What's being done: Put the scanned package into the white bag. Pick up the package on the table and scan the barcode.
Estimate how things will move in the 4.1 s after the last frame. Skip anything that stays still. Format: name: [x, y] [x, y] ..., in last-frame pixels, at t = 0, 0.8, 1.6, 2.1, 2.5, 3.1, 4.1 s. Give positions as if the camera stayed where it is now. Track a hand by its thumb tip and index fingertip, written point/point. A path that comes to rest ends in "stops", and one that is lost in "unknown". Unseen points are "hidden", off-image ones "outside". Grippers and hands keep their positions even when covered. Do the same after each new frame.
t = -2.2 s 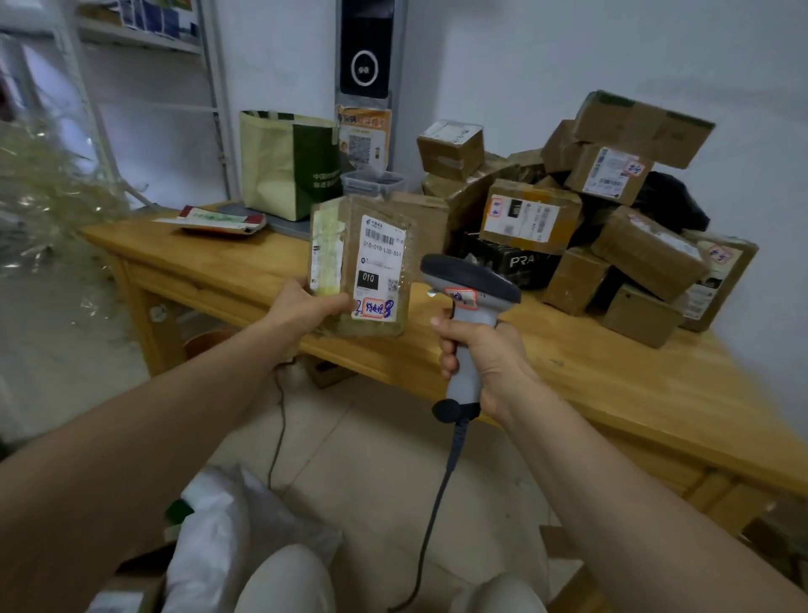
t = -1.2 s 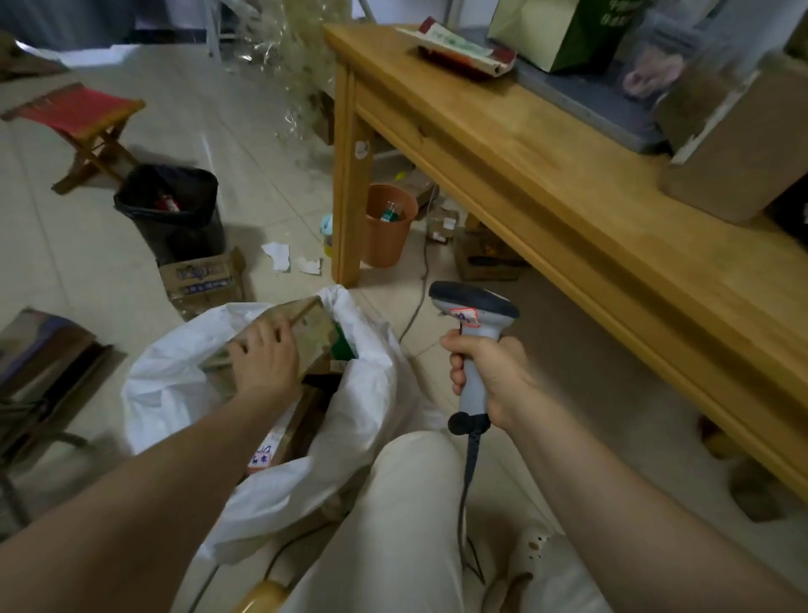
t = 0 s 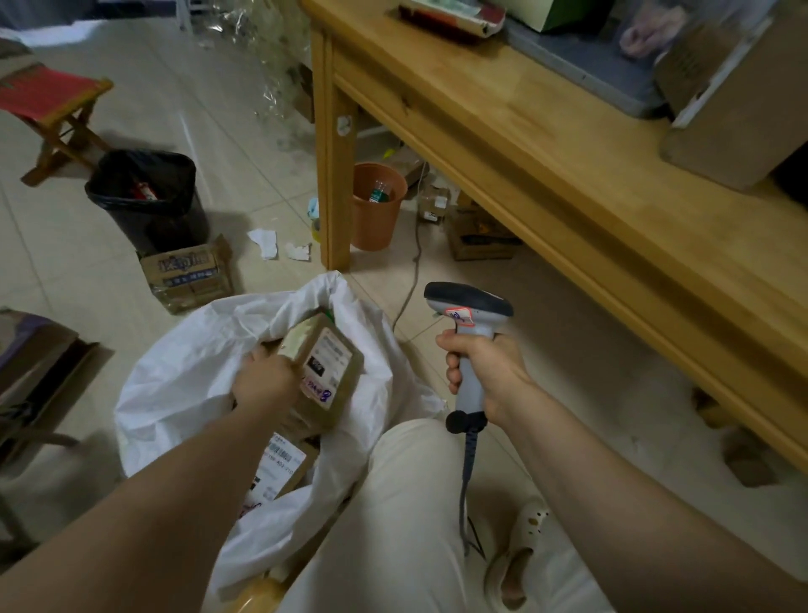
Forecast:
gray handheld barcode scanner: [468, 348] [775, 304] outside outside outside outside outside
plain brown box with 122 label: [745, 107] [745, 107] [722, 111] [660, 199] [677, 228] [683, 202] [646, 217]
left hand: [293, 366]/[281, 361] [619, 222]/[610, 169] outside [765, 110]/[705, 106] [761, 185]/[712, 199] [782, 253]/[706, 135] [689, 195]/[662, 232]
right hand: [435, 343]/[445, 346] [740, 256]/[729, 283] outside outside outside outside outside

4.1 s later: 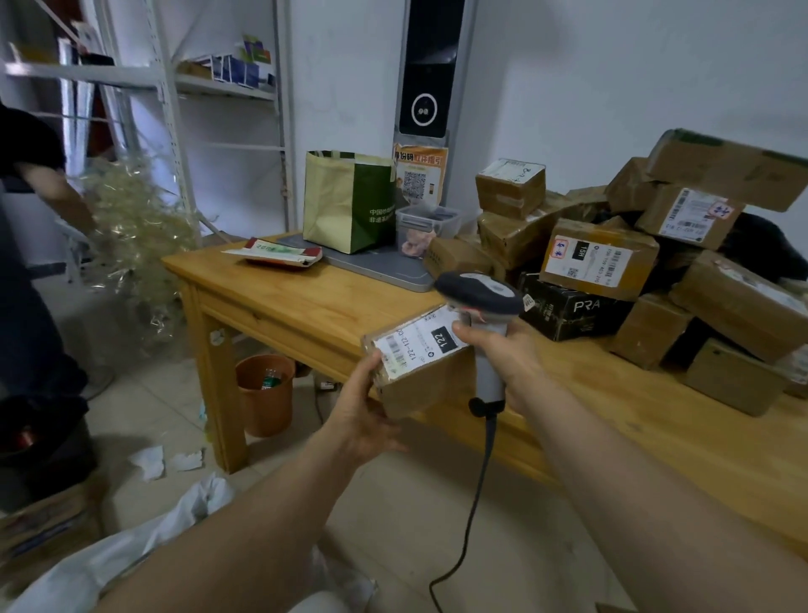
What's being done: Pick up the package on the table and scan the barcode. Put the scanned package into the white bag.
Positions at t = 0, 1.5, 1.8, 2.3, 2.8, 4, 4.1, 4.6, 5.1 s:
gray handheld barcode scanner: [486, 334] [241, 464] [232, 472] [285, 517] [274, 536] [316, 503] [317, 503] [304, 508] [304, 516]
white woven bag: [177, 550] [177, 550] [177, 550] [177, 550] [177, 550] [158, 606] [170, 604] [145, 606] [150, 610]
plain brown box with 122 label: [420, 359] [119, 448] [109, 480] [114, 522] [147, 497] [173, 537] [154, 507] [184, 555] [190, 573]
left hand: [390, 354]/[405, 373] [149, 397]/[105, 375] [127, 423]/[81, 414] [94, 504]/[75, 519] [97, 489]/[73, 520] [156, 518]/[136, 541] [113, 491]/[90, 528] [188, 569]/[177, 588] [229, 586]/[193, 600]
right hand: [451, 322]/[468, 316] [207, 494]/[213, 468] [190, 509]/[206, 487] [270, 535]/[272, 531] [257, 554]/[254, 552] [299, 526]/[311, 510] [301, 525]/[311, 509] [291, 533]/[296, 517] [289, 543]/[295, 519]

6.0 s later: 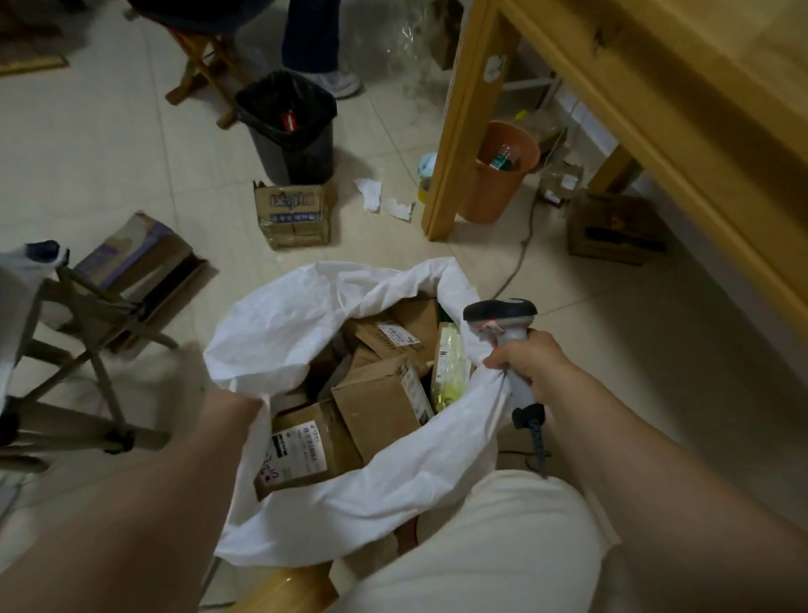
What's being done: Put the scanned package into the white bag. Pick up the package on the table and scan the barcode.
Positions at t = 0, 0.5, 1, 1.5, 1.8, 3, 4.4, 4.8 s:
gray handheld barcode scanner: [510, 354] [555, 242] [587, 164] [572, 202] [545, 298] [801, 382] hidden hidden
white woven bag: [360, 411] [361, 304] [380, 281] [400, 298] [388, 338] outside stops
left hand: [262, 394]/[241, 407] [245, 195]/[231, 215] [211, 162]/[210, 188] [242, 201]/[247, 237] [249, 299]/[248, 323] [599, 320]/[608, 223] outside unknown
right hand: [486, 363]/[502, 352] [533, 267]/[545, 250] [551, 198]/[569, 169] [563, 226]/[575, 208] [550, 312]/[555, 304] [735, 375]/[750, 375] unknown

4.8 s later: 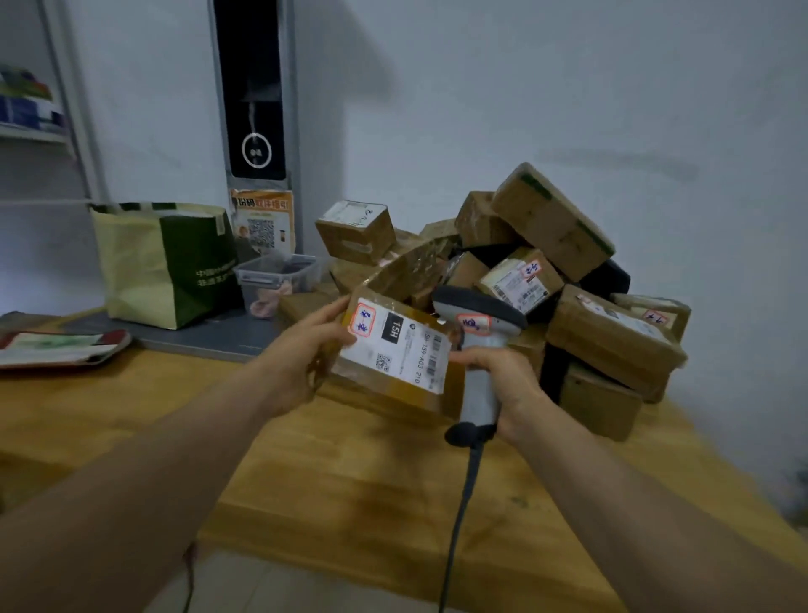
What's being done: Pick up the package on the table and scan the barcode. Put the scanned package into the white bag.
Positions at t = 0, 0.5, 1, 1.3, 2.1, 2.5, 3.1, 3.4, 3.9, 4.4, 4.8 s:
gray handheld barcode scanner: [478, 356] [471, 437] [440, 438] [454, 462] [440, 466] [311, 527] outside [251, 611] [623, 445] [782, 405] [770, 385]
yellow-taped box with 15H label: [396, 355] [361, 442] [302, 416] [282, 412] [261, 418] [14, 549] outside outside hidden hidden hidden
left hand: [359, 345]/[362, 298] [333, 405]/[317, 407] [295, 360]/[260, 339] [280, 349]/[250, 331] [261, 350]/[222, 333] outside outside outside [489, 399]/[461, 367] [617, 319]/[595, 306] [603, 293]/[573, 268]
right hand: [442, 360]/[457, 348] [429, 434]/[450, 423] [399, 460]/[412, 451] [421, 495]/[434, 479] [407, 495]/[419, 480] [250, 569]/[275, 537] outside outside [572, 422]/[580, 436] [741, 389]/[743, 386] [736, 367]/[732, 364]

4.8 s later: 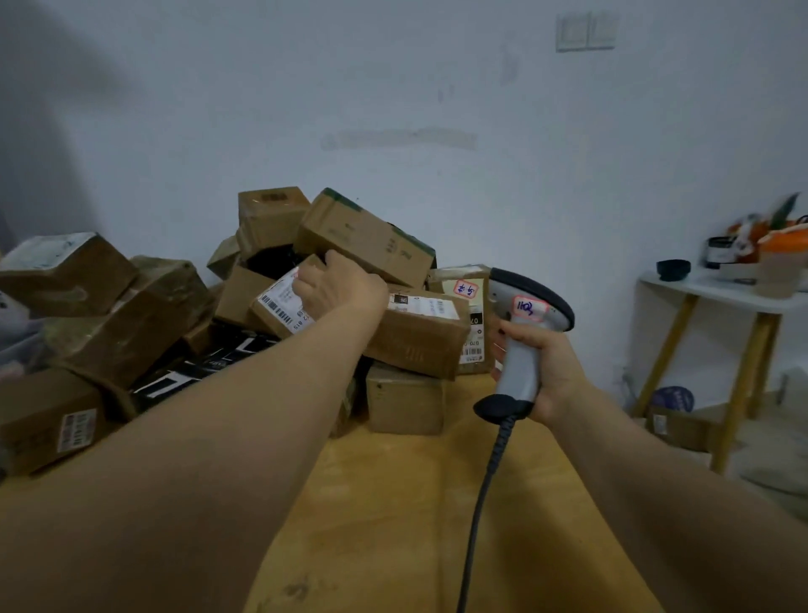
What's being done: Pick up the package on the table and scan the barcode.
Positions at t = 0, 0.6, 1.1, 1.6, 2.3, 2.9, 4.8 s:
gray handheld barcode scanner: [523, 339] [483, 332] [481, 327] [409, 358] outside outside hidden
long box with green tape: [365, 240] [367, 240] [350, 210] [217, 228] outside hidden hidden
left hand: [366, 280]/[332, 260] [357, 254]/[381, 199] [339, 224]/[354, 170] [239, 259]/[185, 248] outside outside unknown
right hand: [491, 329]/[490, 326] [461, 327]/[458, 316] [455, 323]/[455, 317] [353, 352]/[338, 340] outside outside unknown

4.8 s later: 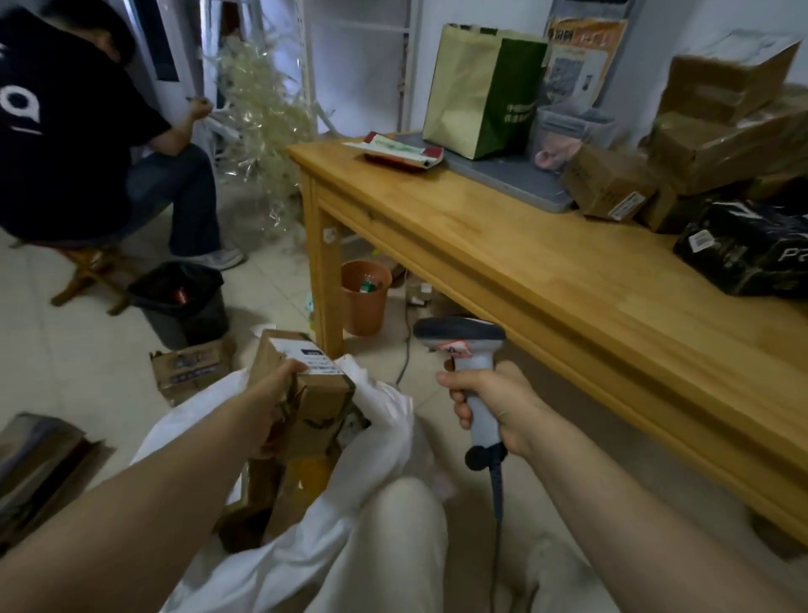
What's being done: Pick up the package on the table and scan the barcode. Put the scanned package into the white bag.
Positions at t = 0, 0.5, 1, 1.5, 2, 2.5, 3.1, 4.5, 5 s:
gray handheld barcode scanner: [472, 379] [406, 384] [400, 382] [467, 363] outside outside outside outside outside
long box with green tape: hidden hidden [279, 400] [290, 377] hidden hidden hidden hidden hidden
brown taped box with red-bordered sticker: outside outside outside outside outside outside outside [744, 188] [723, 188]
right hand: [434, 382]/[450, 382] [379, 390]/[387, 389] [377, 387]/[383, 385] [440, 352]/[445, 367] outside outside outside outside outside

